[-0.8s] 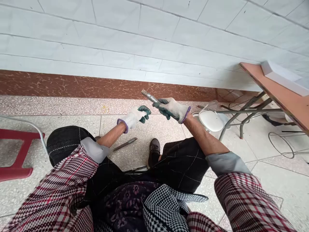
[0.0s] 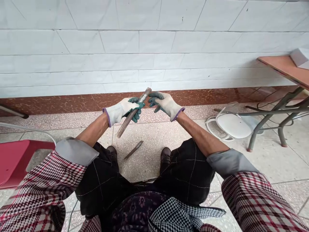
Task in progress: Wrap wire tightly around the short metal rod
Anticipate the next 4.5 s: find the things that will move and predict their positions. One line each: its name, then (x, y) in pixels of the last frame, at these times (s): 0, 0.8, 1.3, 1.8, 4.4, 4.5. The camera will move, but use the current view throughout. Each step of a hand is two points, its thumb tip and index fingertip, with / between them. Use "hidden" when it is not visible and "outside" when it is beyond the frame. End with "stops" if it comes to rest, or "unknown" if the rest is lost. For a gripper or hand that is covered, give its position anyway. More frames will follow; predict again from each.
metal rod with wire coil: (135, 112) (129, 114) (133, 106) (144, 114) (143, 118) (145, 109)
small stick wound with wire: (134, 150) (143, 157) (144, 149) (144, 147) (144, 138) (143, 138)
left hand: (143, 107)/(141, 105) (132, 122)/(132, 118) (138, 110)/(137, 110) (145, 118)/(146, 116) (143, 119)/(143, 120) (149, 112)/(148, 113)
right hand: (151, 101)/(146, 97) (149, 109)/(147, 109) (146, 120)/(146, 123) (156, 108)/(153, 109) (158, 105)/(157, 107) (158, 108)/(158, 110)

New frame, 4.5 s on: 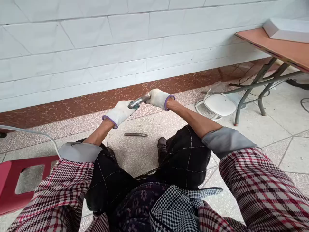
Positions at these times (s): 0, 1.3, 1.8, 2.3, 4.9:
metal rod with wire coil: (133, 105) (133, 107) (120, 109) (134, 110) (130, 86)
left hand: (138, 108)/(137, 109) (131, 114)/(135, 112) (120, 112)/(123, 112) (130, 114)/(129, 113) (128, 83)/(128, 85)
right hand: (147, 102)/(147, 104) (142, 103)/(141, 105) (136, 107)/(136, 108) (136, 107)/(135, 108) (140, 93)/(137, 86)

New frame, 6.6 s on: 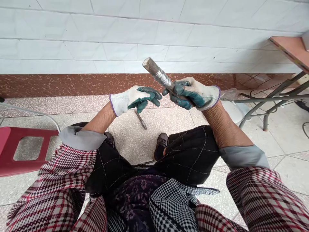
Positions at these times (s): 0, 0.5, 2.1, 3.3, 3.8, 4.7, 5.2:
metal rod with wire coil: (168, 84) (180, 65) (161, 86) (167, 79) (164, 82) (160, 87) (159, 95)
left hand: (157, 100)/(160, 100) (153, 86)/(158, 96) (152, 97)/(153, 100) (149, 93)/(152, 95) (146, 108)/(148, 107) (148, 100)/(150, 101) (145, 107)/(149, 106)
right hand: (171, 89)/(167, 96) (182, 70)/(171, 77) (161, 93)/(163, 95) (165, 82)/(163, 87) unknown

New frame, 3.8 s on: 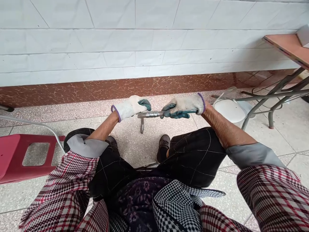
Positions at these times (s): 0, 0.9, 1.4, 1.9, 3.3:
metal rod with wire coil: (161, 86) (158, 91) (157, 98) (156, 105) (148, 91)
left hand: (145, 111)/(147, 110) (148, 104)/(149, 104) (145, 110)/(148, 109) (144, 106)/(146, 106) (144, 94)/(142, 93)

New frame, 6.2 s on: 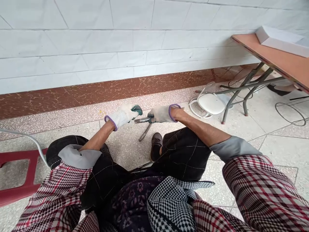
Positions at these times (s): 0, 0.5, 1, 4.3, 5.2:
metal rod with wire coil: hidden (149, 101) (147, 109) (147, 107) (146, 107)
small stick wound with wire: (145, 132) (145, 131) (143, 131) (139, 129) (140, 131)
left hand: (139, 118)/(141, 114) (141, 110)/(144, 111) (139, 115)/(142, 113) (130, 112)/(133, 113) (140, 119)/(141, 117)

